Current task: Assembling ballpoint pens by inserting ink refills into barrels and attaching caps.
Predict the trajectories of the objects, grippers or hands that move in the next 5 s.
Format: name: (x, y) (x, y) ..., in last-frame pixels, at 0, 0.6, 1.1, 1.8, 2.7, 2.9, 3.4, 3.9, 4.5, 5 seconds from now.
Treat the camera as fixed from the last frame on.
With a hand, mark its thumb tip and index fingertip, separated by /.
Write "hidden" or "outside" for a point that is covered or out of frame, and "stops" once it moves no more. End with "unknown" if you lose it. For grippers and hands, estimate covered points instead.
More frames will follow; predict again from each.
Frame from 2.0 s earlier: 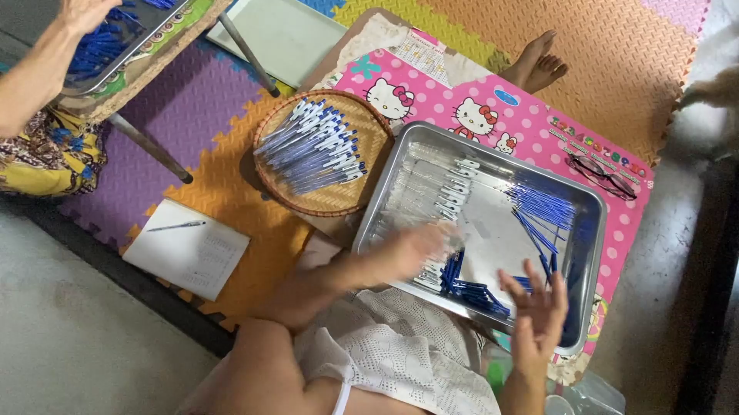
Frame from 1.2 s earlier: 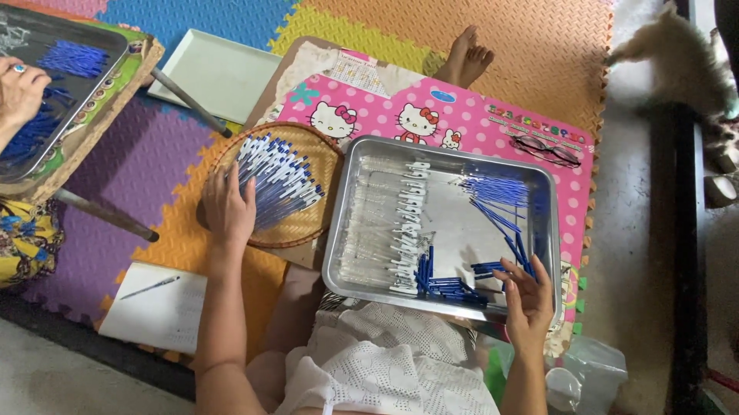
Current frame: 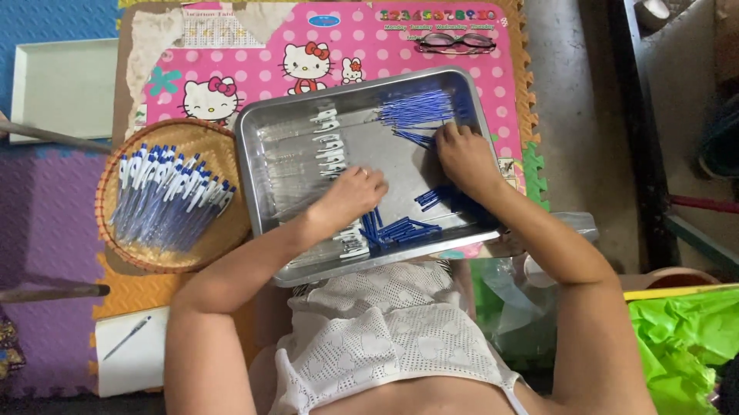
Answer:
clear pen barrel with white clip: hidden hidden hidden hidden (301, 218) (303, 218) (309, 218) (346, 252) (352, 244) (340, 239)
thin blue ink refill: hidden (430, 152) (441, 177) (438, 196) (410, 226) (443, 209) (458, 202) (419, 228) hidden hidden
small metal spring: hidden hidden (358, 120) (382, 182) hidden hidden (420, 208) hidden hidden hidden
left hand: (379, 184)/(380, 182) (345, 138)/(347, 144) (352, 117)/(366, 109) (368, 175)/(379, 163) (399, 247)/(404, 230) (340, 217)/(344, 203) (320, 217)/(325, 205) (343, 252)/(354, 243) (350, 259)/(360, 254) (341, 248)/(354, 241)
right hand: (446, 141)/(444, 137) (455, 169)/(454, 156) (469, 181)/(470, 174) (492, 213)/(496, 207) (424, 219)/(417, 218) (462, 202)/(453, 196) (463, 203)/(454, 198) (406, 235)/(398, 235) (411, 237)/(403, 214) (441, 198)/(434, 190)

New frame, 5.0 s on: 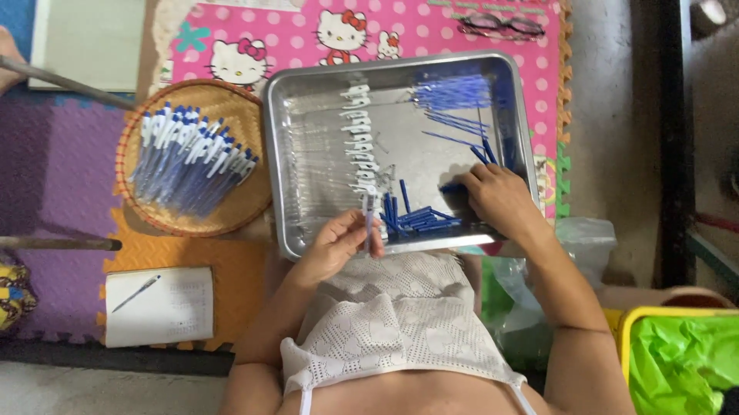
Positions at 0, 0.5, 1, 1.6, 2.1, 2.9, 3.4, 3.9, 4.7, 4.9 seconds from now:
clear pen barrel with white clip: (369, 219) (390, 220) (372, 199) (400, 224) (414, 226) (436, 223) (431, 208) (432, 210) (421, 192) (423, 187)
dark blue pen plunger cap: (455, 188) (414, 232) (463, 191) (457, 178) (451, 193) (453, 174) (455, 163) (450, 158) (443, 151) (444, 153)
left hand: (365, 228)/(378, 223) (403, 237)/(397, 219) (376, 213)/(398, 195) (395, 234)/(415, 214) (405, 234)/(421, 214) (425, 237)/(446, 205) (425, 232)/(441, 203) (425, 234)/(437, 206) (420, 207)/(422, 181) (416, 204)/(421, 179)
right hand: (470, 190)/(464, 180) (416, 239)/(405, 233) (474, 191)/(459, 187) (464, 179)/(450, 171) (466, 176)/(445, 194) (464, 170)/(434, 197) (485, 176)/(450, 156) (466, 167)/(460, 160) (408, 209)/(429, 119) (401, 198)/(406, 145)

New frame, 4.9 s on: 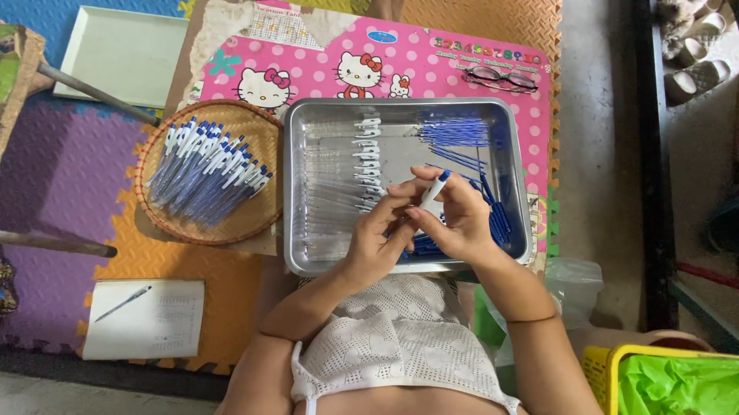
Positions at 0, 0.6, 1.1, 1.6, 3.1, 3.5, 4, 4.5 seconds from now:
clear pen barrel with white clip: (428, 196) (431, 236) (430, 234) (438, 244) hidden hidden hidden hidden
dark blue pen plunger cap: (445, 175) (455, 203) (462, 222) hidden hidden hidden hidden hidden
left hand: (417, 220)/(422, 199) (415, 243)/(417, 235) (410, 248)/(422, 231) (423, 256)/(429, 244) (289, 120)/(290, 108) (399, 129)/(402, 127) (408, 130)/(416, 126) (423, 182)/(428, 175)
right hand: (404, 213)/(412, 165) (461, 229)/(431, 235) (422, 242)/(434, 210) (473, 231)/(435, 235) (458, 242)/(459, 246) (463, 233)/(457, 226) (467, 156)/(465, 143) (469, 128)/(467, 118)

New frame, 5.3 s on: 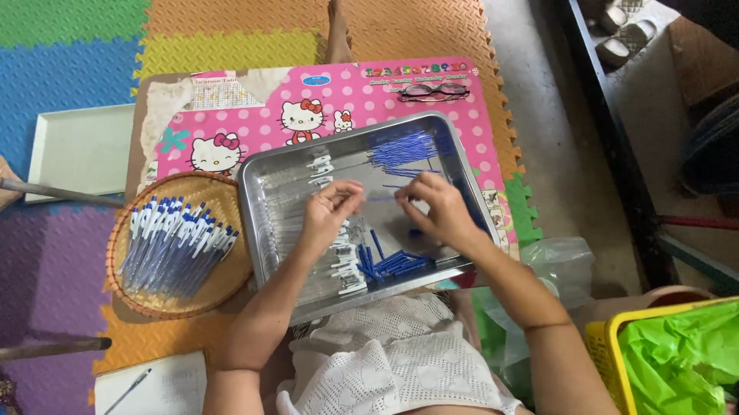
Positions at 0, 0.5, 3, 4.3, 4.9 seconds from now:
clear pen barrel with white clip: hidden hidden hidden (363, 200) (408, 214)
thin blue ink refill: (387, 198) (408, 210) (448, 211) (473, 216) (479, 229)
small metal spring: (361, 196) (381, 209) (413, 207) (434, 211) (431, 221)
left hand: (361, 195)/(361, 190) (374, 212)/(373, 204) unknown
right hand: (401, 201)/(402, 199) (420, 216)/(417, 210) (451, 213)/(443, 207) (482, 216)/(472, 207) (482, 230)/(470, 223)

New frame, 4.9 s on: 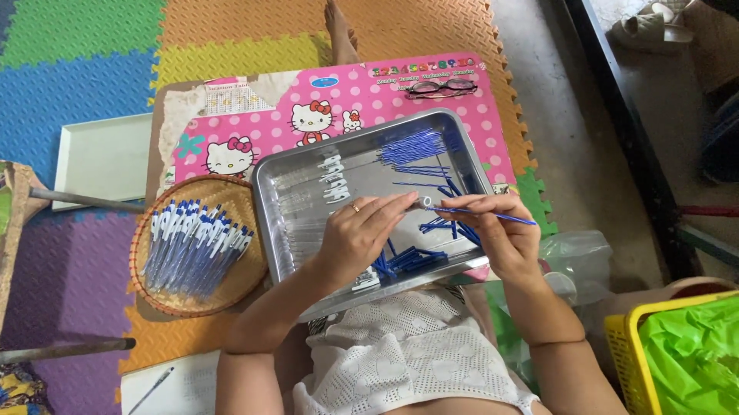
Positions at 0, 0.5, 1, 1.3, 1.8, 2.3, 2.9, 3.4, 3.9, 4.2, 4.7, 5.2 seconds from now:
clear pen barrel with white clip: (416, 203) (409, 225) (389, 260) (388, 265) (397, 270) (403, 272) (389, 251) (391, 253) (389, 241) (392, 247) (405, 245) (409, 240)
dark blue pen plunger cap: hidden hidden hidden hidden hidden (433, 227) (424, 246) (424, 251) (452, 217) (444, 224) (434, 224) hidden
left hand: (400, 211)/(415, 195) (393, 225)/(407, 216) (386, 269)/(395, 255) (386, 270)/(392, 259) (395, 277)/(403, 262) (397, 277)/(407, 263) (401, 263)/(400, 247) (410, 269)/(403, 248) (396, 252)/(397, 237) (401, 255)/(405, 238) (406, 255)/(411, 241) (409, 262)/(424, 251)
right hand: (490, 215)/(478, 209) (478, 222)/(464, 216) (400, 253)/(398, 217) (394, 272)/(385, 236) (447, 240)/(447, 230) (448, 231)/(444, 217) (433, 247)/(431, 239) (423, 259)/(422, 248) (467, 219)/(461, 210) (460, 226)/(453, 216) (436, 223)/(423, 225) (426, 213)/(411, 208)

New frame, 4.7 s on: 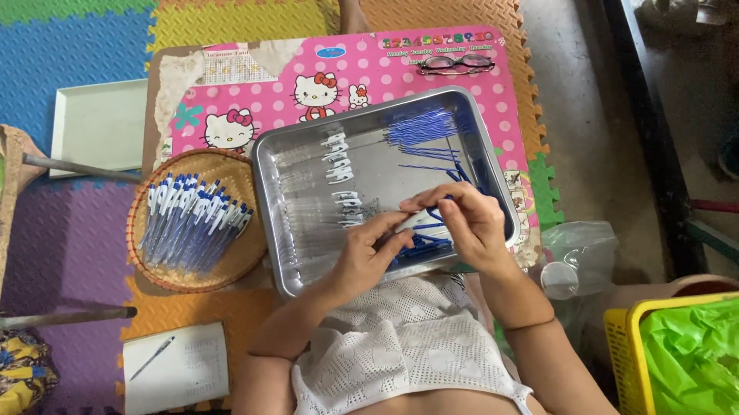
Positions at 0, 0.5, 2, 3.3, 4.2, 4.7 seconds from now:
clear pen barrel with white clip: (406, 224) (411, 219) (433, 243) (207, 191) hidden hidden
left hand: (407, 234)/(413, 220) (409, 242)/(426, 231) (419, 266)/(436, 253) (226, 204)/(218, 182) (154, 202)/(149, 186) (361, 156)/(361, 152)
right hand: (441, 202)/(427, 204) (432, 192)/(415, 186) (423, 265)/(421, 239) (460, 210)/(463, 170) (450, 209)/(445, 196) (444, 153)/(440, 149)

